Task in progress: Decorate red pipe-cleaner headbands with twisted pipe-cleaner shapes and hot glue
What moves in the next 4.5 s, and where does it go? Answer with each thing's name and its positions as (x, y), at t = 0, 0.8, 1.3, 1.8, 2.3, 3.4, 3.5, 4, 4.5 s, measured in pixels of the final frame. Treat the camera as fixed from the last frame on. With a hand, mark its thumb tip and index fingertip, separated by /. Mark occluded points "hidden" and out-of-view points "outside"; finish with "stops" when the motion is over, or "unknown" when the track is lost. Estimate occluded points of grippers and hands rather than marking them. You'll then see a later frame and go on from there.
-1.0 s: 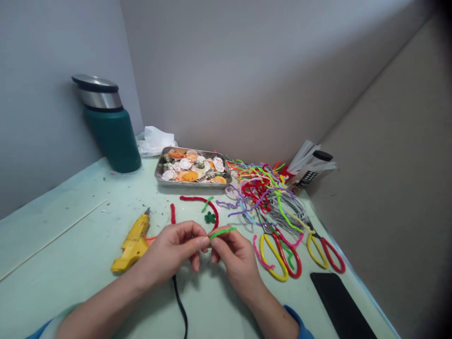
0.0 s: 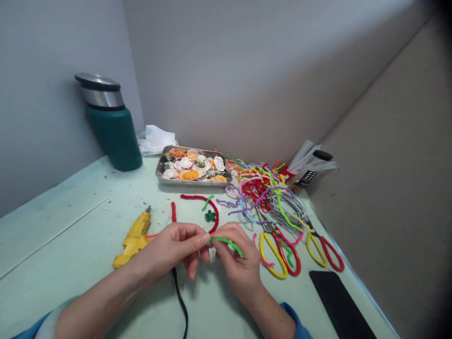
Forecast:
light green pipe cleaner: (227, 241) (219, 242) (210, 235) (210, 237) (211, 237) (209, 236) stops
left hand: (213, 236)/(208, 252) (213, 232)/(203, 245) (211, 228)/(202, 247) (211, 232)/(205, 240) (211, 236)/(206, 242) (203, 236)/(205, 243) (205, 236)/(205, 243) (202, 234)/(211, 231) (202, 237)/(204, 242)

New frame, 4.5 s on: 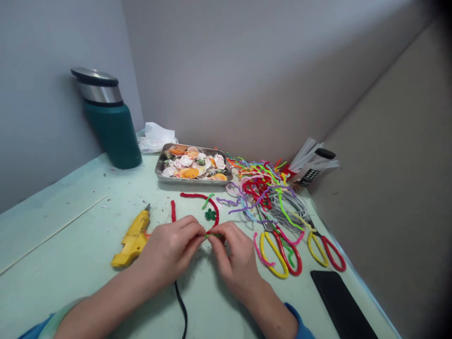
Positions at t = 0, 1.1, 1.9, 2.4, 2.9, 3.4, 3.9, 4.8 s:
left hand: (201, 236)/(204, 241) (199, 236)/(207, 238) (209, 228)/(208, 237) (200, 234)/(207, 233) (202, 228)/(201, 236) (209, 226)/(204, 239) (200, 233)/(209, 233) (209, 229)/(205, 240)
right hand: (215, 238)/(210, 237) (212, 239)/(207, 241) (208, 238)/(209, 249) (212, 239)/(211, 245) (218, 234)/(216, 242) (208, 236)/(209, 247) stops

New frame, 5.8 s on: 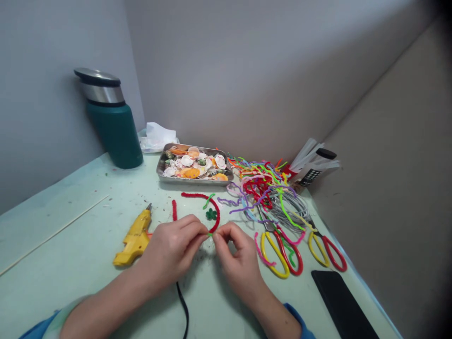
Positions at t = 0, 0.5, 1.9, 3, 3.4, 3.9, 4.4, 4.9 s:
light green pipe cleaner: (210, 235) (212, 235) (215, 235) (211, 235) (209, 236) (207, 242) (207, 235) (159, 189)
yellow hot glue gun: (136, 239) (136, 239) (136, 239) (136, 239) (136, 239) (136, 239) (136, 239) (130, 248)
left hand: (204, 234)/(209, 239) (213, 232)/(213, 238) (215, 234)/(216, 239) (207, 235)/(211, 239) (210, 231)/(211, 237) (211, 235)/(206, 244) (208, 234)/(206, 241) (157, 189)/(157, 194)
right hand: (218, 236)/(218, 245) (216, 233)/(217, 242) (217, 233)/(213, 244) (214, 239)/(214, 246) (213, 239)/(214, 245) (211, 246)/(214, 254) (213, 238)/(212, 245) (153, 273)/(157, 250)

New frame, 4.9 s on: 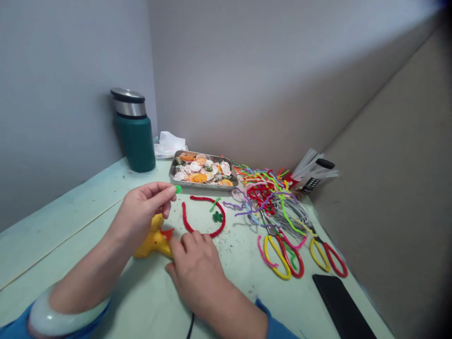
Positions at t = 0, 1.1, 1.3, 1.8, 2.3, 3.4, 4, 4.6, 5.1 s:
light green pipe cleaner: (178, 189) (185, 206) (187, 207) (188, 208) (188, 208) (188, 208) (163, 184) (188, 208) (190, 207)
yellow hot glue gun: (153, 239) (218, 222) (218, 221) (217, 223) (216, 222) (215, 224) (164, 242) (173, 248) (173, 248)
left hand: (177, 190)/(175, 194) (187, 205)/(186, 207) (188, 206)/(187, 209) (190, 208)/(187, 211) (190, 208)/(188, 211) (190, 206)/(187, 211) (163, 186)/(162, 188) (187, 208)/(186, 211) (183, 215)/(189, 211)
right hand: (168, 265)/(172, 244) (213, 233)/(208, 239) (215, 232)/(209, 238) (214, 236)/(209, 246) (212, 236)/(210, 251) (211, 239)/(210, 251) (170, 260)/(178, 243) (202, 233)/(198, 233) (211, 224)/(203, 225)

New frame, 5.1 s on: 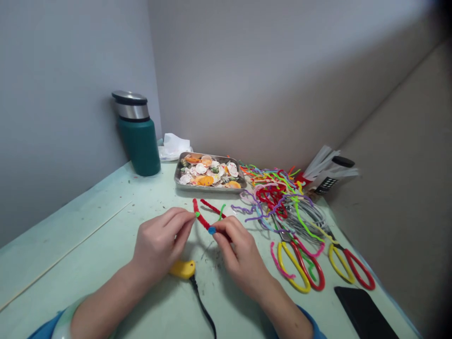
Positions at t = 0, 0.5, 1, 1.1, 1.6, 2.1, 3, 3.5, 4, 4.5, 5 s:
light green pipe cleaner: (197, 215) (198, 215) (200, 216) (199, 216) (200, 218) (200, 219) (181, 211) (174, 188) (177, 184) (190, 193) (225, 216)
red pipe-cleaner headband: (209, 218) (208, 218) (209, 218) (209, 217) (204, 214) (204, 214) (200, 219) (183, 210) (184, 210) (190, 201) (209, 211)
left hand: (190, 224)/(196, 219) (190, 225)/(197, 222) (193, 227)/(199, 219) (194, 226)/(197, 216) (198, 216)/(196, 228) (198, 217)/(199, 230) (205, 235)/(209, 228) (187, 209)/(198, 217) (184, 212)/(195, 213) (197, 229)/(197, 242) (211, 239)/(213, 239)
right hand: (220, 234)/(212, 235) (219, 234)/(211, 235) (221, 233)/(213, 236) (222, 232)/(214, 235) (218, 241)/(209, 237) (217, 243)/(209, 238) (220, 237)/(207, 229) (224, 224)/(218, 210) (211, 216)/(208, 209) (224, 207)/(224, 207) (264, 222)/(261, 218)

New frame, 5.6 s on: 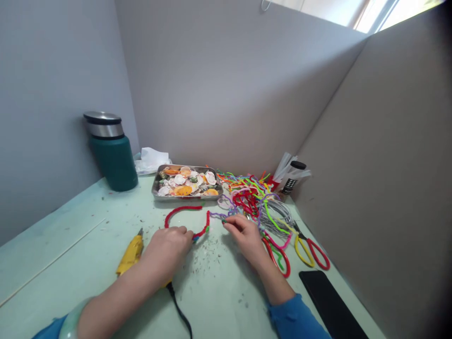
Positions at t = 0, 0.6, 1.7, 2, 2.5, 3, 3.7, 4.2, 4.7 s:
yellow hot glue gun: (131, 256) (131, 256) (131, 256) (117, 270) (188, 234) (181, 244) (174, 244) stops
small dark green pipe-cleaner coil: (224, 221) (201, 239) (153, 207) (101, 206) (158, 246) (163, 242) stops
left hand: (188, 238)/(190, 245) (200, 238)/(201, 238) (153, 212)/(154, 212) (95, 211)/(96, 211) (157, 244)/(159, 249) (159, 242)/(161, 242) stops
right hand: (227, 224)/(224, 225) (203, 241)/(200, 245) (151, 287)/(162, 267) (145, 279)/(144, 255) (193, 245)/(190, 246) (186, 264)/(186, 267) (181, 265)/(184, 269) stops

